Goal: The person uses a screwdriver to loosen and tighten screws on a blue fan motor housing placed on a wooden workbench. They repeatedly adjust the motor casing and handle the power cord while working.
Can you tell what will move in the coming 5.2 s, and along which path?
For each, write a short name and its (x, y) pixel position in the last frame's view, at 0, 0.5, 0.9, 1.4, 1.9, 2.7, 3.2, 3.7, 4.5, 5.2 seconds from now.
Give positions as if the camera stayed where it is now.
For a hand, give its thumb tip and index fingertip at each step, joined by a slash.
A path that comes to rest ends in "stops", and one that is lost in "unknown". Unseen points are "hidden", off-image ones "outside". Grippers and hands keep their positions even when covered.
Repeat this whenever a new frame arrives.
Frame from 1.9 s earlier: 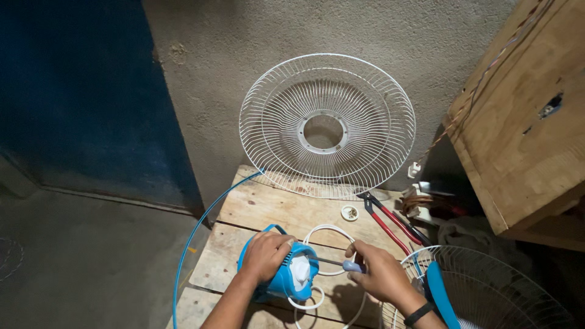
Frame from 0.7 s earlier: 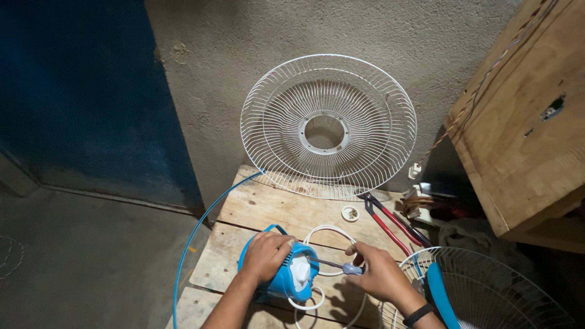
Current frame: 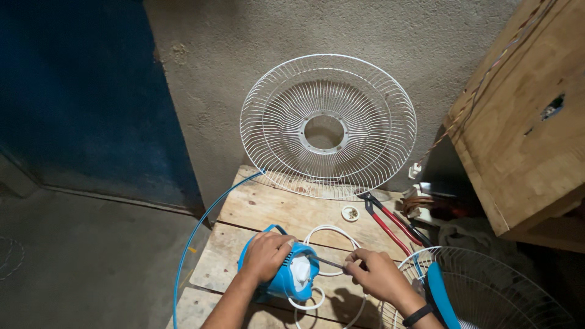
screwdriver with translucent blue handle: (343, 267) (344, 268) (334, 255) (323, 249) (325, 256) (328, 257) (330, 257) (328, 256) (335, 258) (366, 213)
right hand: (348, 267)/(350, 270) (355, 280)/(353, 267) (319, 259)/(321, 268) (309, 256)/(312, 265) (309, 255)/(309, 266) (310, 258)/(309, 266) (311, 257)/(310, 265) (313, 258)/(311, 261) (324, 259)/(324, 260) (356, 216)/(359, 221)

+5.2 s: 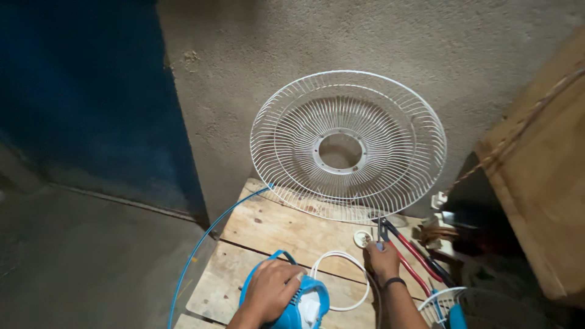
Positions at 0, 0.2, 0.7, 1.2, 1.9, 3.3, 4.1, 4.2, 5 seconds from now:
screwdriver with translucent blue handle: (379, 240) (375, 238) (377, 265) (327, 313) (333, 319) outside (358, 328) (360, 328) outside
right hand: (369, 243)/(372, 248) (365, 240)/(369, 245) (368, 271)/(366, 270) (317, 316)/(321, 310) (323, 325)/(329, 305) outside outside/(362, 326) outside/(362, 321) outside/(365, 322)

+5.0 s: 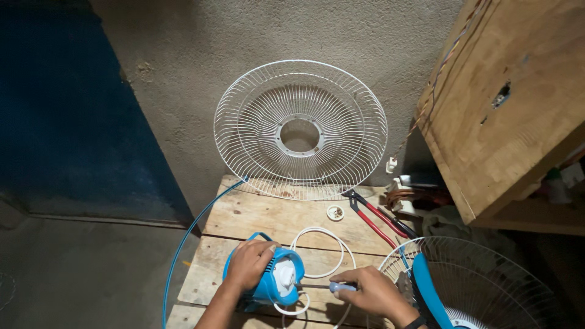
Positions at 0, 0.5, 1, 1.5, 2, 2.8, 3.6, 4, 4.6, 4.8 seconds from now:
right hand: (336, 293)/(332, 278) (337, 291)/(332, 276) (333, 283)/(339, 289) (335, 298)/(341, 289) (332, 297)/(333, 287) (337, 297)/(337, 286) (335, 286)/(341, 295) (336, 291)/(339, 279) stops

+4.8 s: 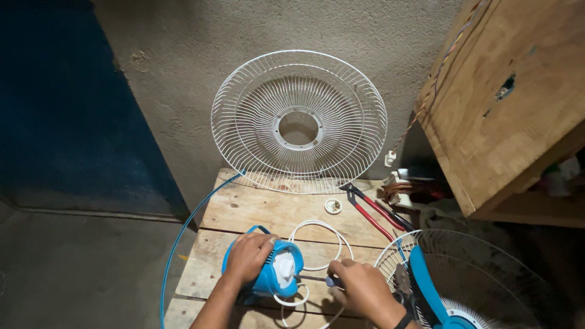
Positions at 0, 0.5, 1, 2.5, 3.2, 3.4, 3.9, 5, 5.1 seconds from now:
right hand: (333, 288)/(335, 272) (331, 288)/(333, 281) (331, 279)/(336, 279) (340, 289)/(338, 282) (334, 283)/(341, 284) (332, 279)/(339, 281) (337, 289)/(331, 279) (336, 290)/(337, 286) (335, 291)/(336, 287)

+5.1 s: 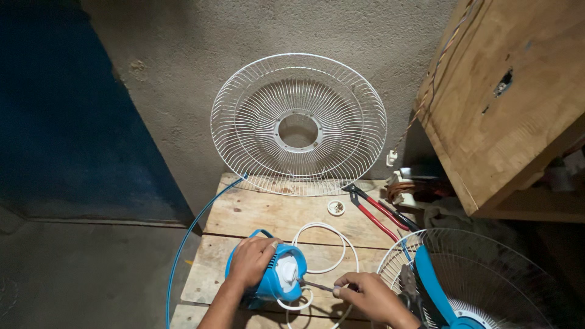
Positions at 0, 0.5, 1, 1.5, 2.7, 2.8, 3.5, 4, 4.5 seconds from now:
right hand: (336, 292)/(338, 288) (335, 290)/(338, 286) (340, 287)/(335, 275) (336, 289)/(336, 278) (331, 289)/(339, 283) (335, 292)/(337, 280) (334, 291)/(333, 283) (333, 290)/(338, 282) (331, 288)/(341, 286)

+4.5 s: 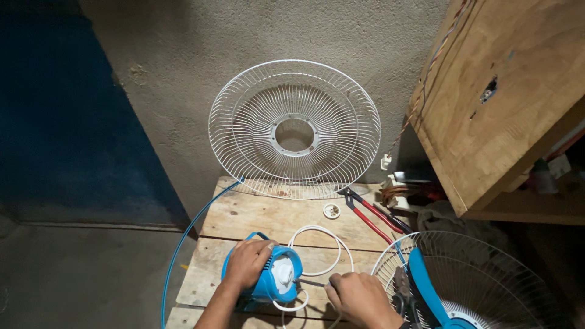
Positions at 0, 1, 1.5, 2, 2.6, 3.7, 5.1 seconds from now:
screwdriver with translucent blue handle: (327, 286) (325, 284) (326, 283) (326, 270) (301, 273) (351, 218) (319, 278)
right hand: (327, 290)/(337, 289) (332, 286)/(325, 278) (334, 290)/(331, 278) (318, 281)/(324, 280) (294, 281)/(301, 283) (340, 222)/(344, 219) (323, 286)/(321, 268)

